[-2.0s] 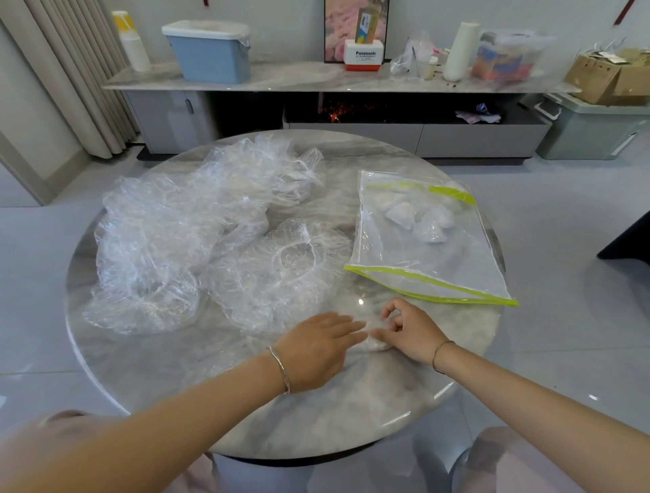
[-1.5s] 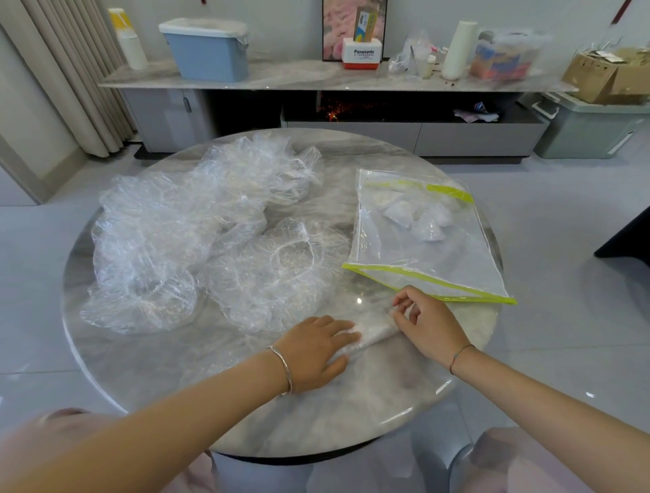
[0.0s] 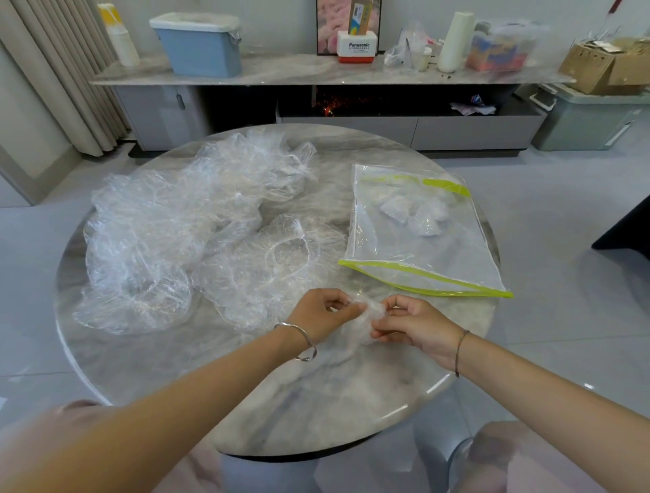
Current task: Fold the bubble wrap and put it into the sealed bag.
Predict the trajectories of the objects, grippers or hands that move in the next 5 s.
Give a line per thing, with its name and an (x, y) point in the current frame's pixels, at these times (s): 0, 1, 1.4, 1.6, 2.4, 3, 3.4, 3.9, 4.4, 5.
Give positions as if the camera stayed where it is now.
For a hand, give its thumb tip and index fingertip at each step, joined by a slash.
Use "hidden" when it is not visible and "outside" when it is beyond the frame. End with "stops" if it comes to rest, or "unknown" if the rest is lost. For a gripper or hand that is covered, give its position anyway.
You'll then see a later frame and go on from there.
clear zip bag with green seal: (417, 233) (492, 239) (461, 224) (441, 220) (419, 227) stops
clear plastic wrap cover: (367, 315) (443, 235) hidden hidden hidden hidden hidden hidden hidden hidden
clear plastic wrap cover: (284, 261) (284, 261) (284, 261) (284, 261) (301, 261) (332, 300) (342, 326) (337, 331) (336, 335) (357, 320)
left hand: (364, 305)/(354, 313) (444, 179)/(442, 175) (415, 199)/(422, 179) (403, 239)/(408, 211) (308, 271)/(298, 286) (301, 306)/(304, 300) (307, 317)/(294, 291) (322, 344)/(316, 310) (341, 344)/(322, 345) (339, 343)/(334, 337)
right hand: (371, 326)/(379, 312) (422, 256)/(420, 242) (410, 248)/(407, 228) (406, 273)/(399, 253) (350, 301)/(340, 246) (377, 294)/(374, 302) (384, 319)/(394, 314) (369, 342)/(353, 298) (344, 356)/(338, 337) (374, 336)/(368, 340)

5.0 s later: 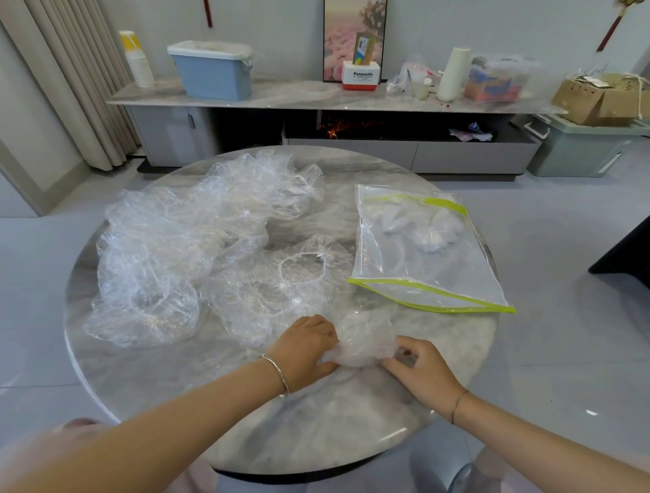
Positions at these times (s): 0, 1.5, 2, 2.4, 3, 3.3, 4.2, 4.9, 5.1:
clear plastic wrap cover: (361, 338) (363, 332) (357, 346) (364, 349) (355, 338) (354, 343) (351, 345) (404, 293) (429, 287)
left hand: (343, 361)/(338, 355) (338, 365)/(344, 355) (342, 341)/(341, 316) (353, 376)/(354, 351) (336, 357)/(355, 330) (331, 366)/(353, 333) (336, 344)/(343, 318) (371, 265)/(375, 266) (392, 286)/(388, 248)
right hand: (377, 355)/(372, 358) (389, 351)/(376, 347) (377, 340)/(386, 342) (382, 343)/(388, 336) (384, 361)/(364, 352) (372, 358)/(359, 345) (362, 347)/(367, 342) (413, 295)/(411, 295) (435, 290)/(441, 294)

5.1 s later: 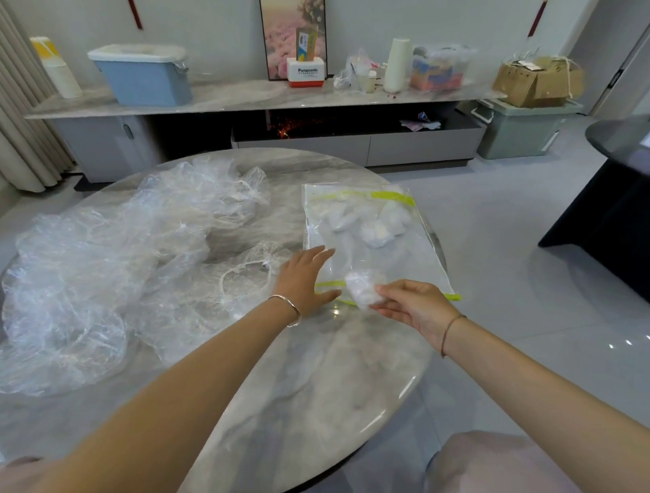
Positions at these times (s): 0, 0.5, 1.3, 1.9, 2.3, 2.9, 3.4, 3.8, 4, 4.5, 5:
clear zip bag with green seal: (373, 242) (389, 243) (379, 256) (366, 253) stops
clear plastic wrap cover: (363, 288) (382, 264) hidden hidden hidden hidden hidden hidden hidden hidden hidden
clear plastic wrap cover: (244, 282) (244, 282) (244, 282) (242, 305) (256, 331) (290, 332) (297, 344) (291, 339) (289, 351) (303, 353) (301, 348)
left hand: (337, 287)/(331, 248) (348, 221)/(356, 209) (336, 242)/(342, 230) (245, 307)/(248, 295) (268, 324)/(270, 325) (249, 343)/(251, 348) (280, 375)/(283, 347) (253, 385)/(265, 358) (276, 369)/(269, 369) (274, 363)/(283, 352) (278, 362)/(273, 333)
right hand: (375, 288)/(380, 291) (387, 264)/(380, 258) (342, 278)/(344, 263) (301, 339)/(297, 316) (280, 344)/(266, 314) (321, 338)/(324, 350) (313, 343)/(308, 329) (308, 361)/(304, 322) (299, 383)/(289, 353) (310, 364)/(295, 356) (323, 350)/(329, 326)

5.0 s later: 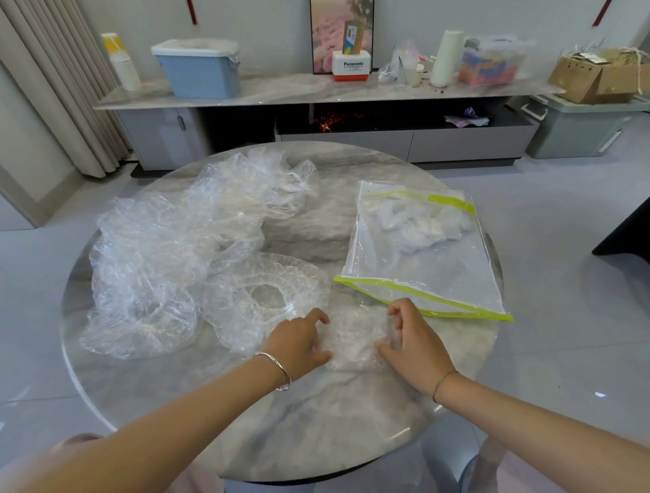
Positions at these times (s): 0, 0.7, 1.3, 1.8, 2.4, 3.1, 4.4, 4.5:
clear zip bag with green seal: (420, 249) (420, 249) (420, 249) (420, 249) (420, 249) (420, 249) (440, 245) (453, 250)
left hand: (334, 349)/(329, 321) (343, 360)/(343, 344) (338, 341)/(333, 319) (347, 367)/(356, 339) (338, 347)/(348, 332) (345, 342)/(329, 352) (399, 234)/(394, 236) (407, 227)/(406, 225)
right hand: (378, 341)/(386, 318) (366, 369)/(366, 350) (372, 337)/(385, 333) (379, 330)/(392, 325) (366, 366)/(355, 341) (357, 346)/(367, 338) (417, 279)/(412, 265) (412, 275)/(410, 260)

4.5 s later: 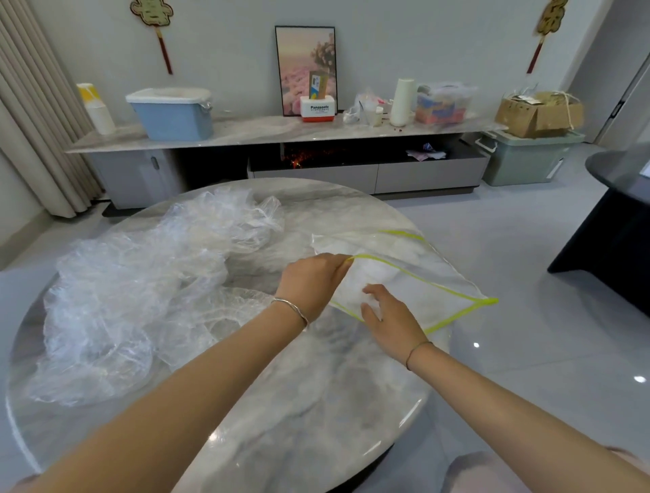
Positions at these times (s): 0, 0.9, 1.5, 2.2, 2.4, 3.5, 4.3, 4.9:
clear zip bag with green seal: (398, 276) (371, 274) stops
clear plastic wrap cover: (218, 323) (218, 323) (218, 337) (261, 344) (259, 353) (276, 362) (290, 370) (291, 374)
left hand: (350, 258)/(352, 256) (306, 322)/(293, 276) (256, 363)/(247, 347) (263, 366)/(273, 364) (244, 341)/(255, 353) (285, 396)/(300, 349) (285, 392)/(297, 376) (300, 372)/(286, 376)
right hand: (362, 302)/(362, 288) (328, 350)/(324, 322) (284, 360)/(274, 325) (310, 351)/(305, 346) (308, 348)/(311, 348) (311, 381)/(304, 339) (320, 386)/(316, 392) (317, 377)/(310, 352)

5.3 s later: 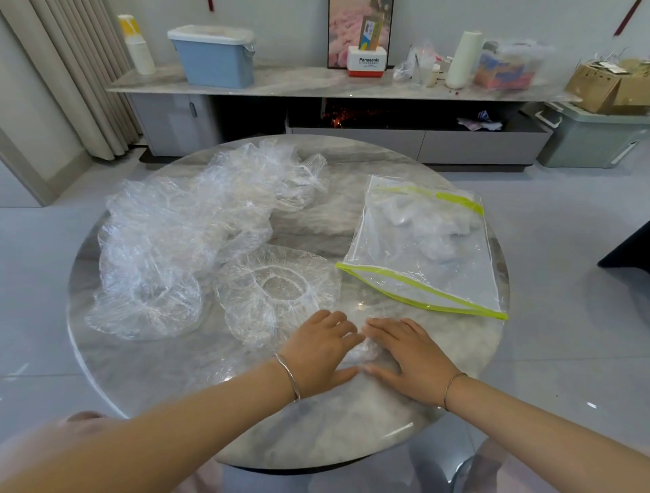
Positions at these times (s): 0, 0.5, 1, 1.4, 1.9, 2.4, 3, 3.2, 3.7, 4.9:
clear plastic wrap cover: (361, 344) (360, 331) (353, 344) (360, 345) (362, 346) (351, 340) (358, 337) (362, 327) (401, 294) hidden
left hand: (360, 368)/(356, 345) (327, 370)/(336, 356) (339, 338)/(338, 319) (339, 361)/(341, 350) (348, 364)/(359, 335) (332, 354)/(350, 332) (357, 331)/(346, 316) (359, 314)/(348, 321) (373, 281)/(378, 243) (392, 256)/(393, 230)
right hand: (362, 363)/(361, 328) (379, 349)/(369, 337) (368, 338)/(385, 343) (367, 338)/(379, 332) (372, 344)/(370, 341) (363, 356)/(361, 349) (362, 336)/(374, 319) (368, 326)/(375, 309) (412, 297)/(415, 292) (407, 291)/(402, 272)

